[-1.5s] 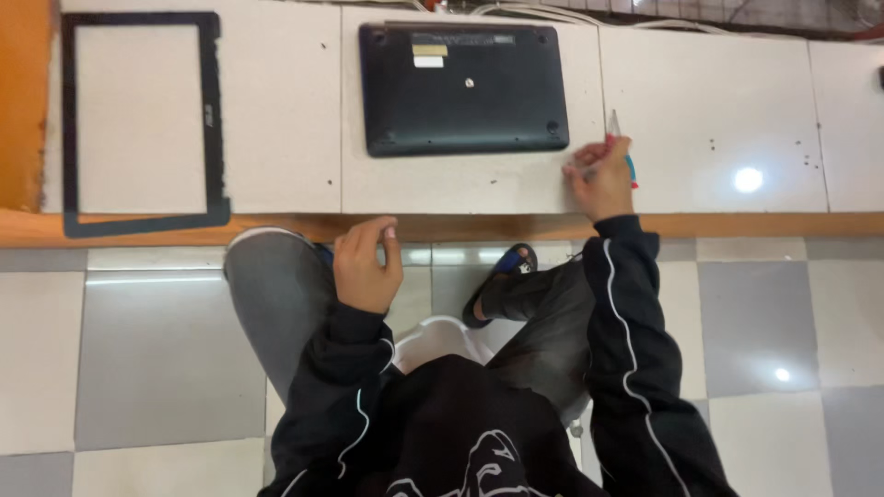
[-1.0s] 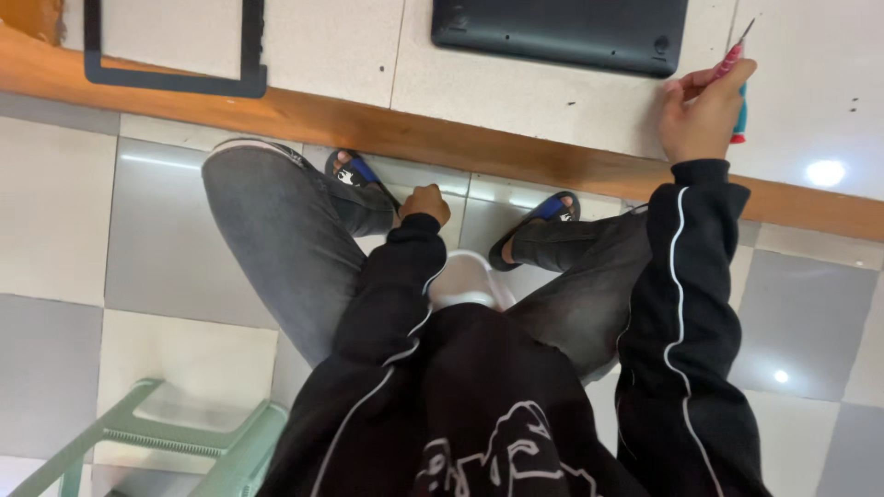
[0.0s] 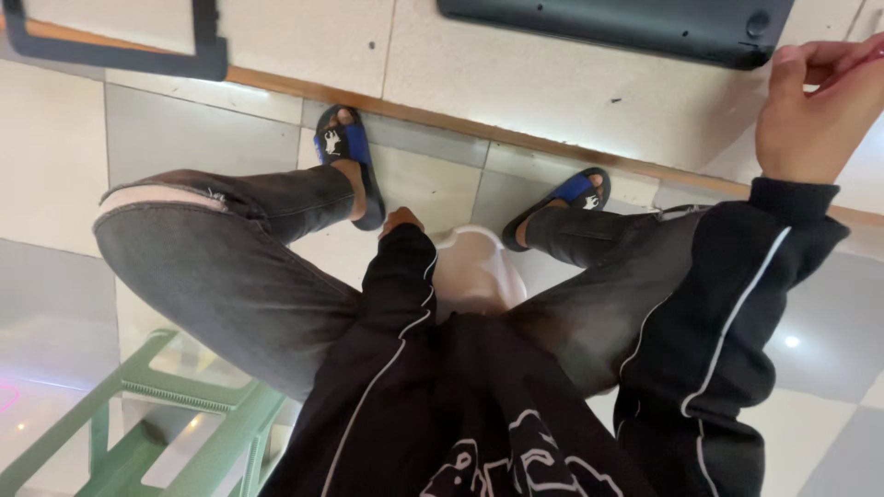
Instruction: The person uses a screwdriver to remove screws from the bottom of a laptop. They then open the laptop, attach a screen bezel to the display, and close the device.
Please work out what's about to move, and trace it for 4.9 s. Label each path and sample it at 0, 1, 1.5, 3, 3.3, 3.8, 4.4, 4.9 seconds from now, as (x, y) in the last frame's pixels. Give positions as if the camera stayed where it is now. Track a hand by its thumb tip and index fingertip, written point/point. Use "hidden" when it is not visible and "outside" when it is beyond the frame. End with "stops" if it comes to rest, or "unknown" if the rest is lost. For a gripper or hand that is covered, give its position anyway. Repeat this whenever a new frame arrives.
red-handled screwdriver: (854, 66) outside outside (850, 36) (824, 65) (853, 87) (679, 133) (588, 154)
left hand: (418, 241)/(409, 232) (357, 210)/(352, 198) (440, 197)/(435, 184) outside (466, 57)/(456, 31) (492, 58)/(482, 57) (502, 72)/(505, 58) (532, 109)/(533, 84)
right hand: (800, 57)/(834, 70) (813, 34)/(863, 60) (818, 36)/(869, 58) (765, 59)/(816, 60) (740, 92)/(787, 97) (770, 102)/(816, 109) (670, 172)/(678, 150) (574, 171)/(585, 146)

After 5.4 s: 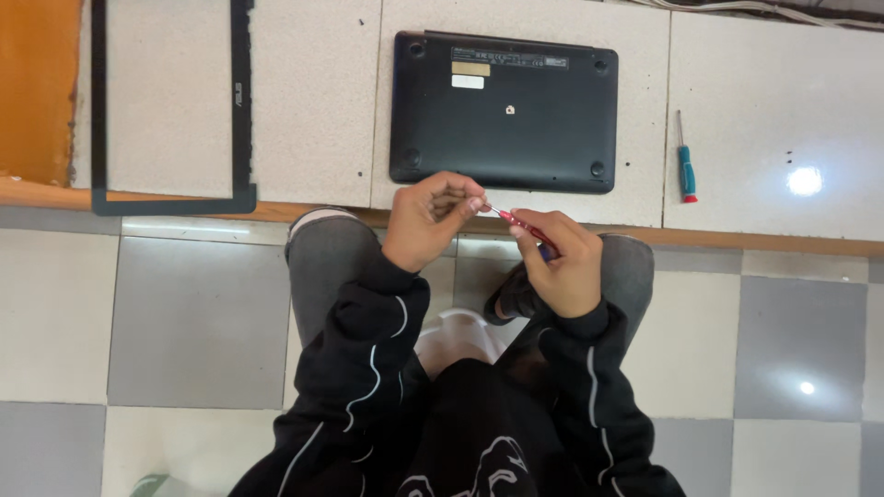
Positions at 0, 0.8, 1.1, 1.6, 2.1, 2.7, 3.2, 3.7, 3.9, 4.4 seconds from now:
red-handled screwdriver: (517, 224) (582, 209) (605, 187) (590, 175) (578, 177) (571, 171) (568, 176) (565, 180) (563, 180) hidden
left hand: (486, 210)/(486, 197) (484, 204)/(482, 183) (481, 203)/(482, 188) (498, 214)/(501, 195) (498, 215)/(500, 196) (498, 215)/(499, 196) (499, 214)/(499, 196) (530, 218)/(543, 193) (526, 207)/(543, 192) (523, 213)/(542, 192)
right hand: (511, 236)/(512, 221) (591, 221)/(587, 217) (601, 195)/(607, 193) (591, 187)/(600, 185) (583, 186)/(593, 184) (579, 183)/(601, 175) (579, 197)/(594, 180) (587, 183)/(600, 194) (586, 174)/(598, 192) (579, 174)/(595, 192)

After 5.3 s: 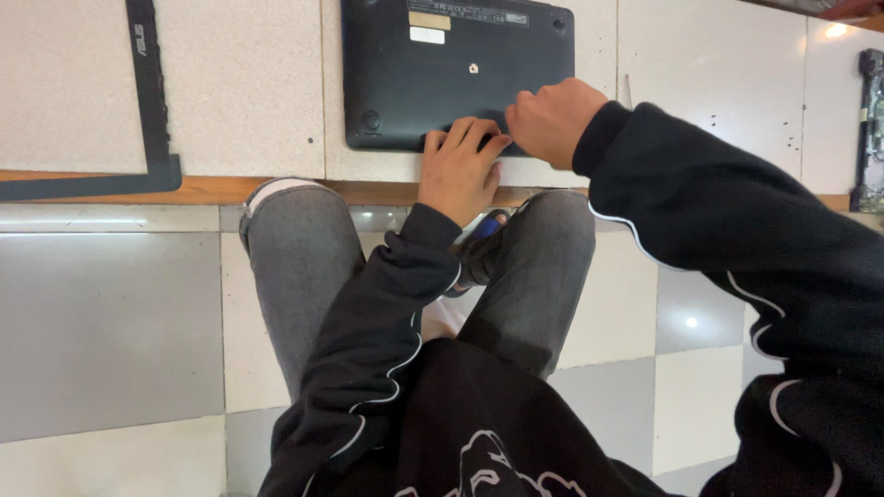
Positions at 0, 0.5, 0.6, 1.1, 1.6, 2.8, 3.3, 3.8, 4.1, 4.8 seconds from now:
red-handled screwdriver: hidden hidden hidden hidden hidden hidden hidden (563, 130) (572, 150) (545, 146)
left hand: (492, 172)/(506, 150) (490, 173)/(505, 153) (490, 171)/(505, 153) (491, 172)/(505, 152) (491, 171)/(505, 153) (492, 171)/(507, 152) (491, 170)/(506, 151) (490, 171)/(502, 154) (491, 174)/(503, 155) (493, 181)/(506, 170)
right hand: (540, 131)/(535, 131) (543, 131)/(555, 152) (542, 128)/(554, 150) (547, 133)/(565, 154) (543, 137)/(549, 149) (545, 131)/(557, 145) (531, 131)/(554, 154) (553, 141)/(584, 141) (571, 164)/(572, 153) (552, 157)/(560, 156)

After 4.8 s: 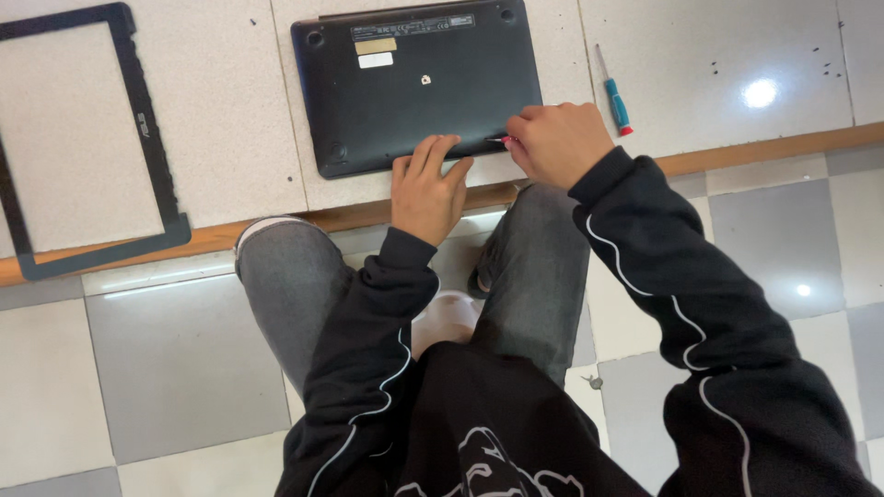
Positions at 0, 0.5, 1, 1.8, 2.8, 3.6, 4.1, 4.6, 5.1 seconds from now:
red-handled screwdriver: (507, 141) (505, 136) (524, 159) (528, 157) (446, 203) (443, 199) (438, 197) (416, 157) (382, 142)
left hand: (459, 186)/(470, 173) (454, 186)/(464, 175) (449, 181)/(455, 174) (455, 185)/(457, 181) (406, 174)/(418, 165) (413, 177)/(421, 170) (412, 183)/(421, 178) (334, 171)/(341, 160) (363, 186)/(374, 164)
right hand: (515, 151)/(525, 147) (506, 140)/(523, 138) (525, 166)/(522, 160) (534, 165)/(530, 163) (443, 212)/(442, 204) (440, 209)/(438, 201) (439, 210)/(440, 202) (424, 168)/(423, 161) (399, 125)/(404, 147)

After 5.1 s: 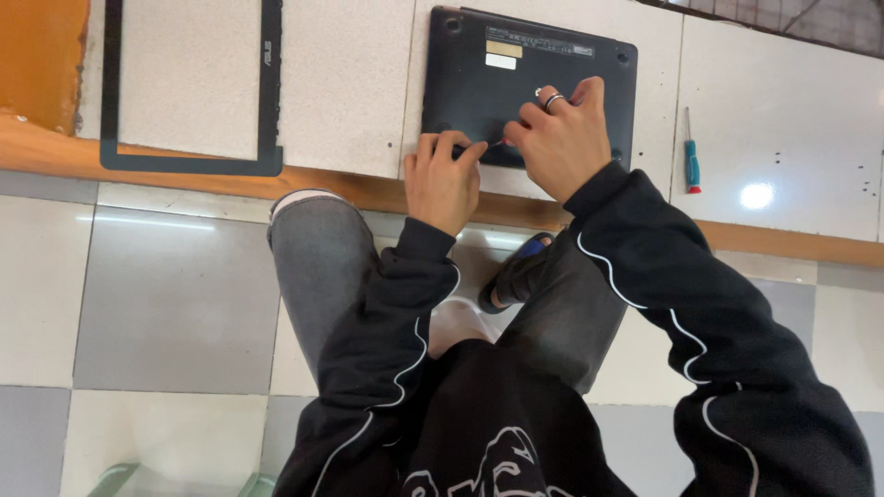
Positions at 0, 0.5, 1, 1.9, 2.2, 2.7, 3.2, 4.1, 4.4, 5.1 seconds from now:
left hand: (467, 175)/(486, 158) (469, 175)/(487, 158) (472, 172)/(482, 158) (376, 159)/(382, 142) (488, 170)/(487, 150) (486, 149)/(492, 157) (459, 158)/(475, 147) stops
right hand: (529, 128)/(526, 150) (513, 143)/(514, 155) (518, 148)/(509, 142) (503, 135)/(507, 143) (495, 132)/(514, 143) (502, 141)/(514, 148) (486, 140)/(499, 147) (491, 138)/(503, 146) (495, 137)/(508, 147) (504, 147)/(504, 146)

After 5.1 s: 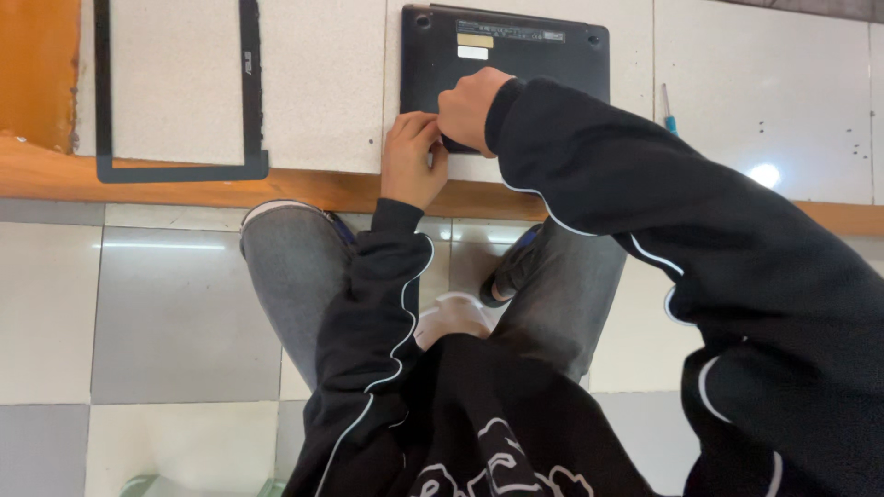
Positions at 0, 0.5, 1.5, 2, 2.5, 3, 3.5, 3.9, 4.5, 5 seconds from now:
red-handled screwdriver: hidden hidden hidden hidden hidden hidden hidden hidden (589, 180) (682, 167)
left hand: (434, 153)/(448, 138) (432, 151)/(450, 137) (432, 150)/(444, 138) (437, 152)/(446, 147) (440, 151)/(446, 144) (431, 152)/(447, 135) (430, 149)/(453, 133) (432, 148)/(455, 132) (456, 161)/(464, 147) (457, 159)/(470, 146)
right hand: (477, 137)/(477, 136) (464, 128)/(482, 135) (458, 125)/(475, 132) (464, 142)/(481, 147) (455, 131)/(474, 146) (483, 144)/(483, 146) (481, 140)/(495, 138) (474, 136)/(506, 163) (588, 192)/(580, 186) (656, 171)/(679, 161)

